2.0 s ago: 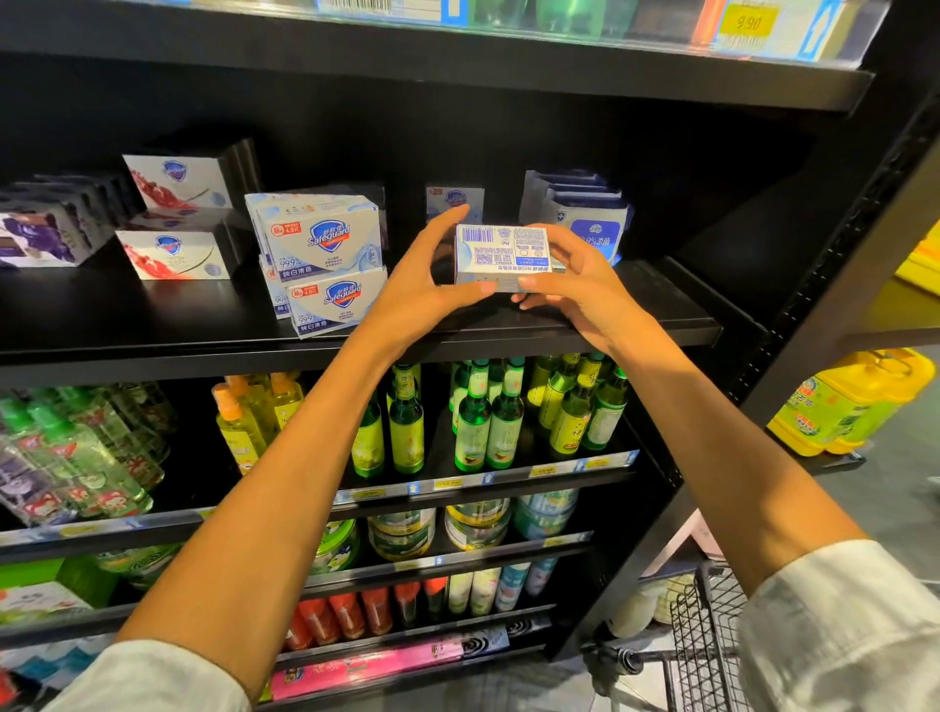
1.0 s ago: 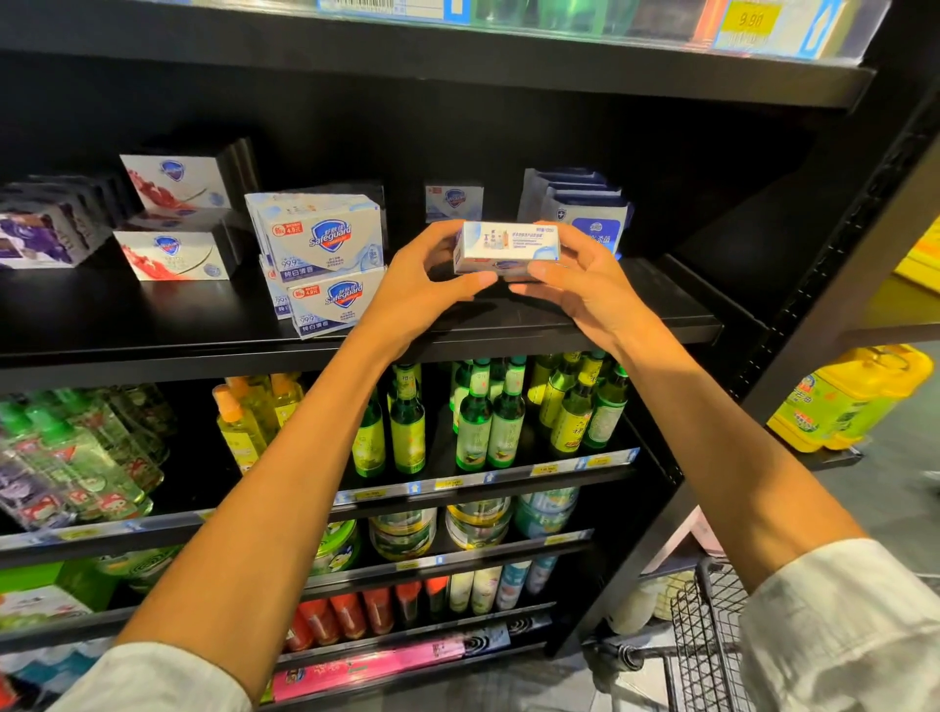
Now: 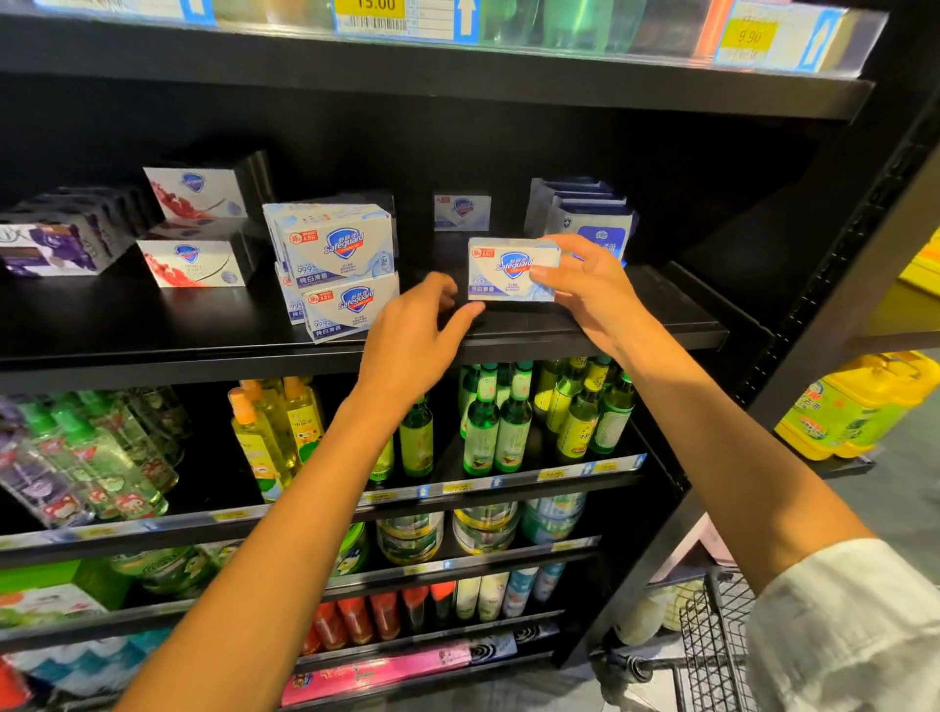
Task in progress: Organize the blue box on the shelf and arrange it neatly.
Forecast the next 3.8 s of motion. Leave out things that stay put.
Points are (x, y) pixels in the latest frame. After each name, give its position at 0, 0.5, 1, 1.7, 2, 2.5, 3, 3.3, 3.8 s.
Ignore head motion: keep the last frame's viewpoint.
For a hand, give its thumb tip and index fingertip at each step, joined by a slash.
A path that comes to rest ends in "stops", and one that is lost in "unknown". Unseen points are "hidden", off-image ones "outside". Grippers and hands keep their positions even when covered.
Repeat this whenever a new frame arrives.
white and blue Safeguard soap box: (513, 270) (449, 278) (435, 259) stops
white and blue Safeguard soap box: (461, 211) (461, 211) (461, 211) (460, 210) (457, 211) (459, 217) (519, 225) (533, 251) (518, 271)
left hand: (477, 304)/(454, 290) (467, 353)/(457, 329) (481, 350)/(470, 312) (493, 348)/(489, 307) (496, 347)/(489, 305) (496, 349)/(489, 308) (497, 350)/(487, 303) (497, 297)/(480, 288) (491, 289)/(473, 241)
right hand: (529, 275)/(534, 252) (473, 289)/(479, 259) (484, 250)/(486, 244) (457, 226)/(483, 196) (460, 226)/(477, 199) (464, 219)/(481, 209) (531, 235)/(552, 225) (553, 260)/(552, 247) (536, 274)/(537, 256)

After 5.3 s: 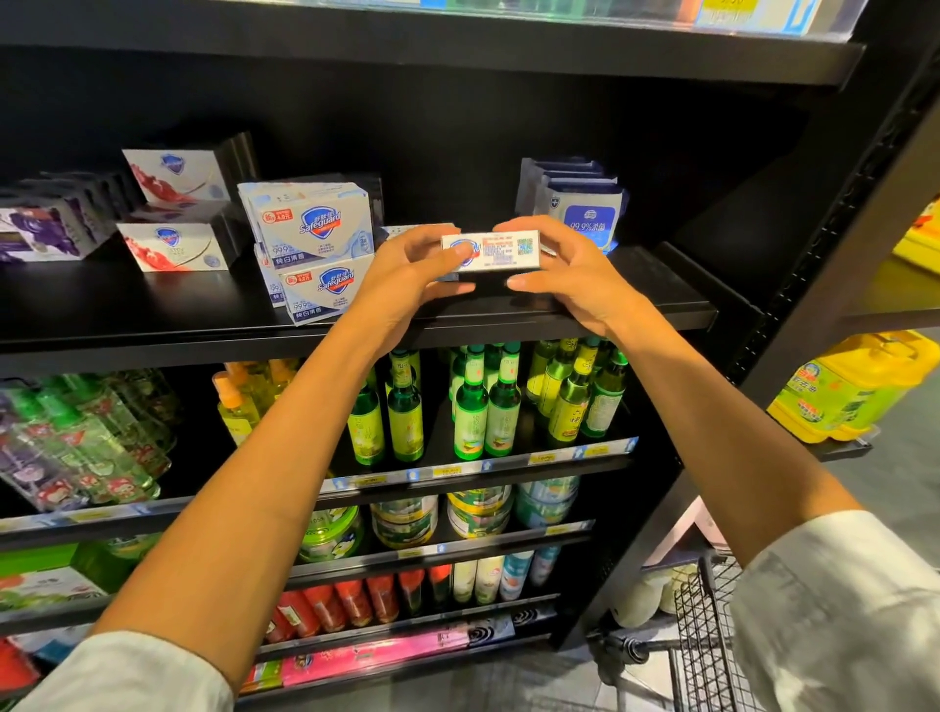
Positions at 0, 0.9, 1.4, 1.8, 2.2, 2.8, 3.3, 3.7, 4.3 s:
white and blue Safeguard soap box: (491, 251) (490, 250) (484, 257) (486, 253) (488, 253) (490, 254) (494, 253) (507, 243) (494, 209)
left hand: (468, 253)/(462, 239) (468, 254)/(463, 232) (461, 255)/(455, 236) (466, 253)/(460, 232) (473, 280)/(457, 229) (464, 238)/(463, 245) (469, 265)/(456, 232) (474, 262)/(454, 239) (486, 330)/(476, 298)
right hand: (510, 283)/(506, 234) (516, 258)/(511, 231) (509, 269)/(511, 227) (507, 288)/(509, 236) (510, 273)/(505, 239) (512, 278)/(506, 237) (517, 256)/(513, 234) (522, 257)/(524, 228) (497, 226)/(519, 206)

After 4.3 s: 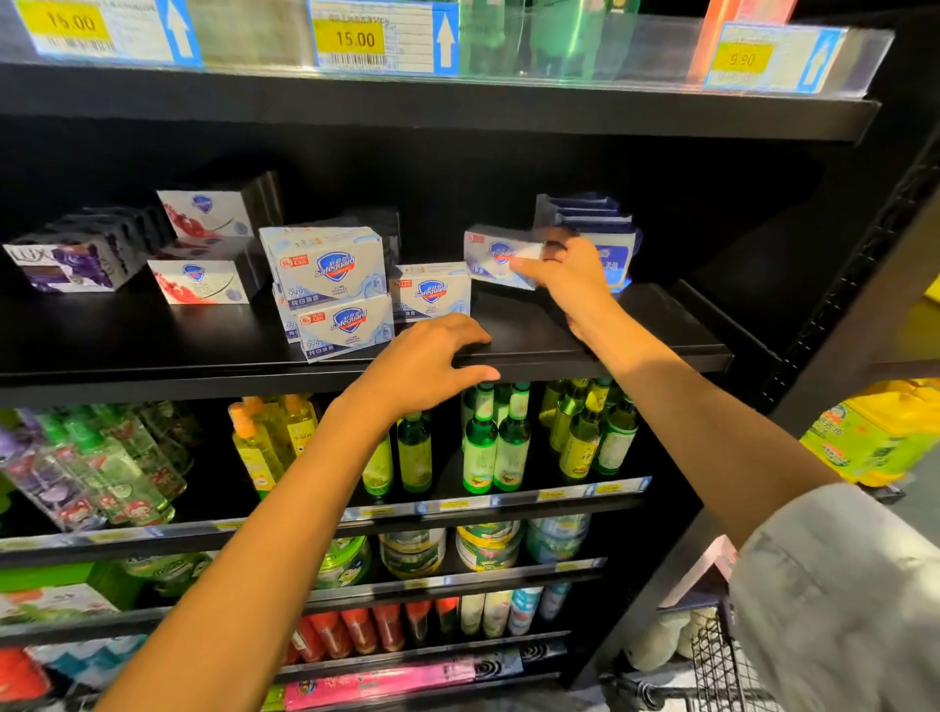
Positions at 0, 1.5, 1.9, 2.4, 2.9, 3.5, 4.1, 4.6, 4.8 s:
white and blue Safeguard soap box: (432, 289) (432, 289) (432, 289) (432, 289) (434, 289) (465, 252) (470, 252) (470, 234) (471, 232)
white and blue Safeguard soap box: (504, 258) (466, 225) (469, 216) stops
white and blue Safeguard soap box: (329, 267) (329, 267) (329, 267) (329, 267) (335, 271) (424, 290) (482, 319) stops
left hand: (496, 372)/(487, 337) (491, 370)/(479, 336) (493, 372)/(478, 334) (383, 312)/(364, 292) (320, 295)/(270, 250) (395, 313)/(361, 252) (465, 333)/(438, 287) stops
right hand: (510, 266)/(532, 246) (473, 234)/(492, 220) (465, 236)/(497, 223) (448, 276)/(442, 258) (453, 308)/(454, 272) (483, 284)/(489, 254) (478, 256)/(496, 237) (476, 243)/(491, 227) (479, 244)/(497, 223)

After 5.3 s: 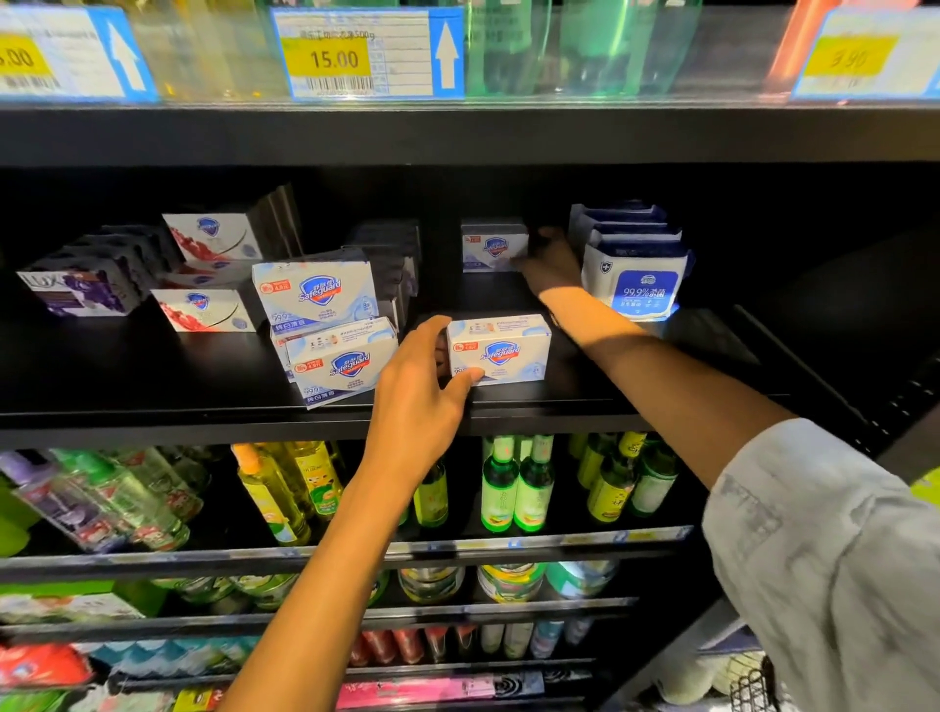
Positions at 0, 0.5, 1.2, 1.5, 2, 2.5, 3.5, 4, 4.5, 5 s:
white and blue Safeguard soap box: (498, 349) (492, 337) (495, 282) (495, 265) (493, 259) (501, 265) stops
white and blue Safeguard soap box: (316, 295) (316, 295) (316, 295) (316, 295) (316, 295) (316, 295) (332, 288) (502, 314) (509, 310) (500, 283)
white and blue Safeguard soap box: (344, 364) (344, 364) (344, 364) (344, 364) (344, 364) (344, 364) (351, 363) (420, 368) (473, 357) (474, 358)
left hand: (477, 369)/(451, 319) (471, 352)/(443, 304) (475, 292)/(460, 264) (481, 277)/(466, 251) (477, 268)/(457, 248) (497, 311)/(484, 314) (339, 376)/(294, 341) (401, 379)/(362, 329) (460, 374)/(432, 321) (456, 373)/(432, 322)
right hand: (501, 265)/(529, 239) (561, 354)/(554, 342) (561, 424)/(556, 358) (558, 423)/(553, 354) (550, 423)/(548, 352) (550, 391)/(545, 366) (355, 276)/(363, 242) (516, 309)/(522, 281) (522, 323)/(538, 290) (508, 284)/(530, 262)

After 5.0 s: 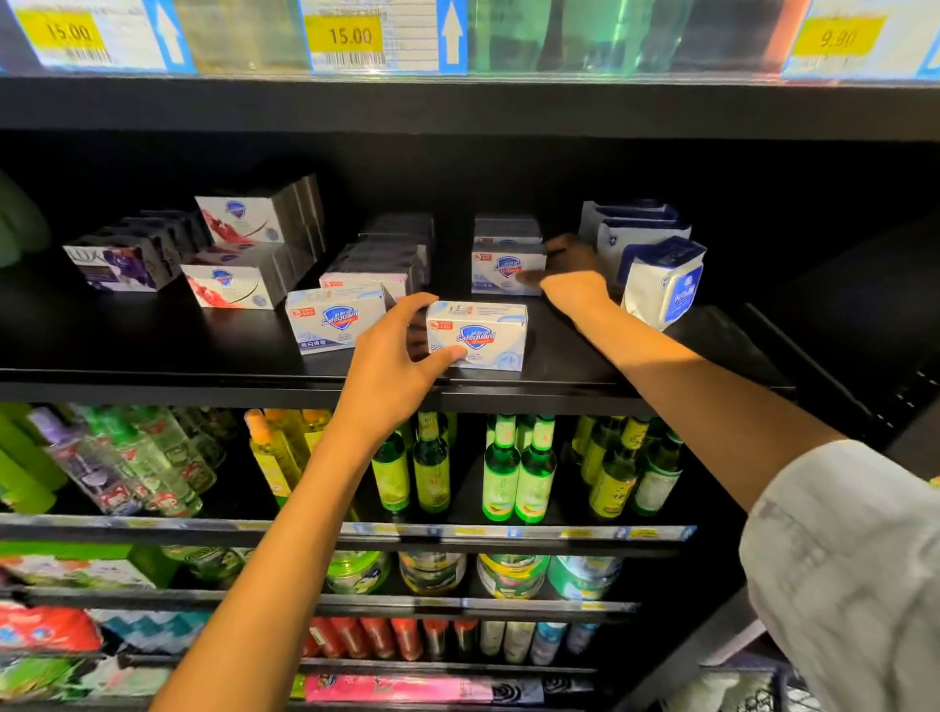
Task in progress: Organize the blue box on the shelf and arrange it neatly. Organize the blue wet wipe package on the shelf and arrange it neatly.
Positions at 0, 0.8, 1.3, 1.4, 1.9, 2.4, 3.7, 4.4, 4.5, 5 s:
white and blue Safeguard soap box: (508, 270) (516, 252) (516, 252) (516, 252) (516, 252) hidden hidden hidden hidden hidden
white and blue Safeguard soap box: (477, 336) (477, 331) (501, 293) (505, 287) (516, 272) (524, 269) (524, 269) (524, 269) (524, 269) hidden
white and blue Safeguard soap box: (336, 319) (336, 319) (336, 319) (336, 319) (336, 319) (336, 319) (452, 340) (518, 291) stops
left hand: (459, 350)/(438, 300) (458, 343)/(435, 295) (484, 302)/(460, 270) (487, 294)/(464, 271) (499, 282)/(473, 257) (495, 303)/(472, 279) (434, 334)/(405, 306) (495, 288)/(465, 296) stops
right hand: (517, 273)/(541, 254) (542, 285)/(565, 259) (548, 393)/(552, 341) (543, 402)/(555, 345) (547, 402)/(552, 341) (539, 400)/(551, 340) (606, 403)/(610, 352) (604, 400)/(610, 348) (602, 401)/(610, 350) (619, 376)/(618, 349)

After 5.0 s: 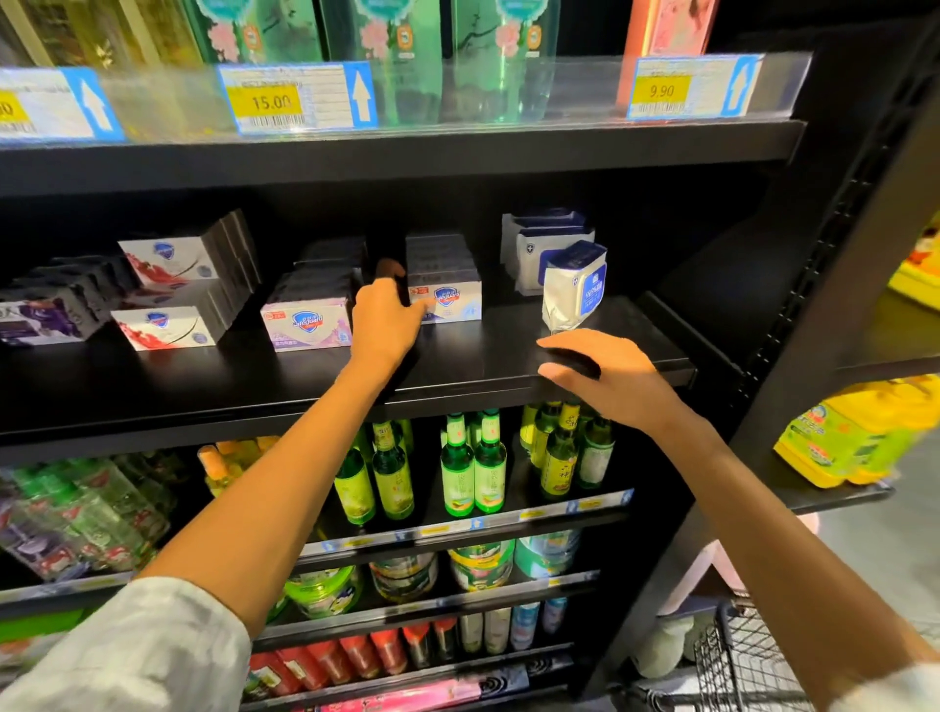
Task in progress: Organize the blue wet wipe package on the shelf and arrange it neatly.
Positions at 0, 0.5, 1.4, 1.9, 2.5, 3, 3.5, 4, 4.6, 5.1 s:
blue and white wet wipe pack: (574, 286) (574, 286) (549, 309) (550, 307) (540, 302) (545, 308) (557, 304) (552, 309) (563, 300) (561, 304)
left hand: (426, 300)/(402, 306) (524, 404)/(518, 355) (517, 406)/(520, 359) (537, 315)/(507, 277) (528, 302)/(514, 295) (534, 298)/(521, 297) (559, 323)/(522, 264) (551, 330)/(535, 284) (555, 322)/(535, 285) (546, 316)/(527, 282)
right hand: (544, 368)/(542, 344) (599, 305)/(614, 258) (573, 309)/(582, 283) (578, 301)/(581, 285) (574, 328)/(581, 256) (572, 340)/(567, 269) (582, 311)/(576, 275) (586, 296)/(574, 272) (580, 319)/(578, 276) (584, 303)/(579, 275)

